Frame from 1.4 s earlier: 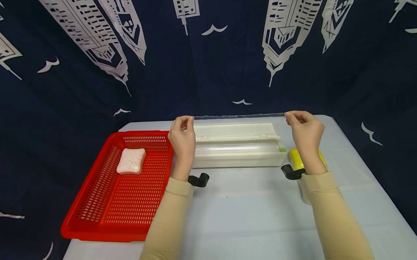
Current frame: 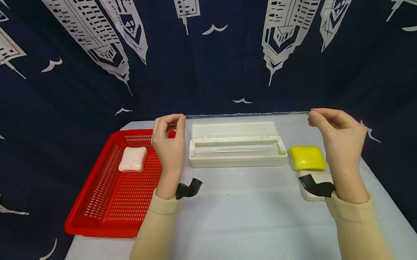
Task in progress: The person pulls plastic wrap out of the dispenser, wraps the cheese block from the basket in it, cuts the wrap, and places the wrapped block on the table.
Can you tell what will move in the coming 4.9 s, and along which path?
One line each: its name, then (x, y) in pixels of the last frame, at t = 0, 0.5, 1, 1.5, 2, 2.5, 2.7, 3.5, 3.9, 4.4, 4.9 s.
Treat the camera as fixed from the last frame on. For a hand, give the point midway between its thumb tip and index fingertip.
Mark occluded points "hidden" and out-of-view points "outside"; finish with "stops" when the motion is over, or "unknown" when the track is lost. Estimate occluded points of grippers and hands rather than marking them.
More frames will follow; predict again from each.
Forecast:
clear plastic wrap sheet: (243, 131) (246, 157) (247, 183) (243, 199) (240, 199) stops
left hand: (187, 116) (187, 164) (191, 209) (199, 232) (202, 236) (203, 237) (204, 236) (204, 226) (200, 230) (192, 208) (136, 149)
right hand: (317, 112) (329, 164) (330, 209) (309, 234) (295, 235) (292, 229) (291, 229) (288, 223) stops

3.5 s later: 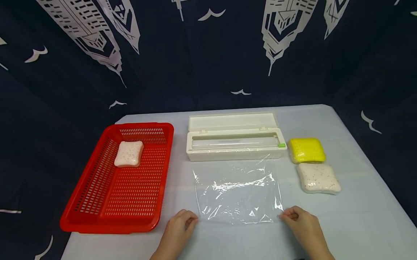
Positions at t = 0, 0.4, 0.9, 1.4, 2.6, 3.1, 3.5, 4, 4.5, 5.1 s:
white speckled cheese block: (129, 154) (129, 154) (129, 154) (129, 154) (133, 153) (144, 130) (215, 158) (244, 193) (241, 193) (239, 192)
left hand: (202, 221) (199, 225) (190, 205) (131, 144) (134, 155) (146, 133) (214, 161) (243, 193) (242, 193) (238, 193)

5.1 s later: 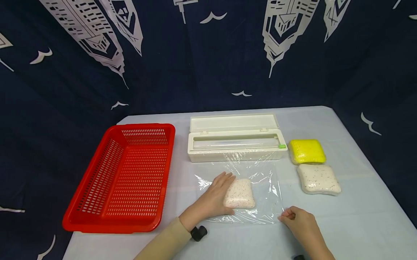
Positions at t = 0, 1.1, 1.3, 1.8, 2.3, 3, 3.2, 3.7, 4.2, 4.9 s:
left hand: (238, 194) (210, 222) (210, 219) (207, 212) (204, 208) (205, 203) (205, 203) (197, 200) (226, 208) (225, 207)
right hand: (286, 218) (289, 221) (290, 219) (293, 214) (291, 207) (285, 205) (284, 203) (283, 199) (262, 207) (258, 207)

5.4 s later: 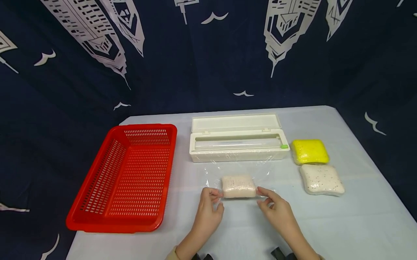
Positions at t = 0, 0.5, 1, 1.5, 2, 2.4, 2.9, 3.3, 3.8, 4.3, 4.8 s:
white speckled cheese block: (238, 186) (237, 174) (236, 167) stops
clear plastic wrap sheet: (238, 179) (237, 170) (236, 165) (236, 163) (236, 163) (236, 163) (237, 163) (239, 163) stops
left hand: (224, 199) (225, 182) (225, 174) (224, 164) (220, 160) (221, 162) (212, 159) (219, 146) (253, 143) (277, 146) (286, 146)
right hand: (262, 195) (258, 179) (256, 167) (256, 162) (259, 161) (258, 161) (267, 160) (282, 149) (276, 144) (277, 146) (280, 147)

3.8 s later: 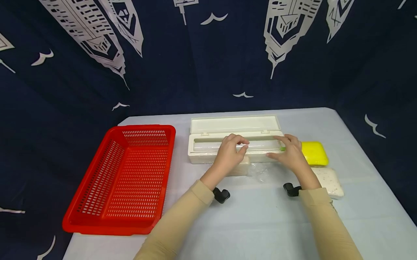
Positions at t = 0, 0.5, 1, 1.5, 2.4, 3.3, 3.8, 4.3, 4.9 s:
green sliding cutter tab: (283, 149) (283, 149) (283, 149) (283, 149) (247, 150) (212, 151) (193, 152) hidden hidden
left hand: (252, 145) (276, 148) (285, 148) (284, 149) (249, 151) (214, 152) (193, 152) (202, 153) (207, 157)
right hand: (275, 146) (276, 148) (280, 148) (279, 150) (276, 149) (277, 149) (277, 149) (277, 148) (279, 156)

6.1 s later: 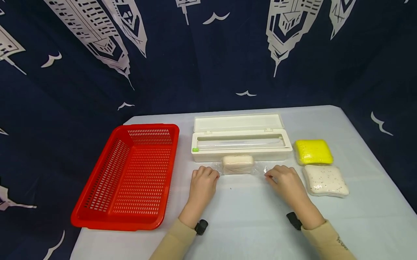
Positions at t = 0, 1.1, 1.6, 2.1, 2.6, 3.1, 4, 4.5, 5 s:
white speckled cheese block: (238, 165) (238, 165) (238, 165) (238, 164) (237, 168) (240, 187) stops
clear plastic wrap sheet: (239, 167) (238, 166) (239, 166) (239, 165) (237, 169) (240, 189) (244, 188) stops
left hand: (222, 177) (225, 161) (224, 167) (231, 163) (232, 163) (233, 180) (238, 183) stops
right hand: (271, 178) (258, 163) (261, 165) (258, 164) (254, 163) (256, 174) (269, 180) (270, 185) (271, 178)

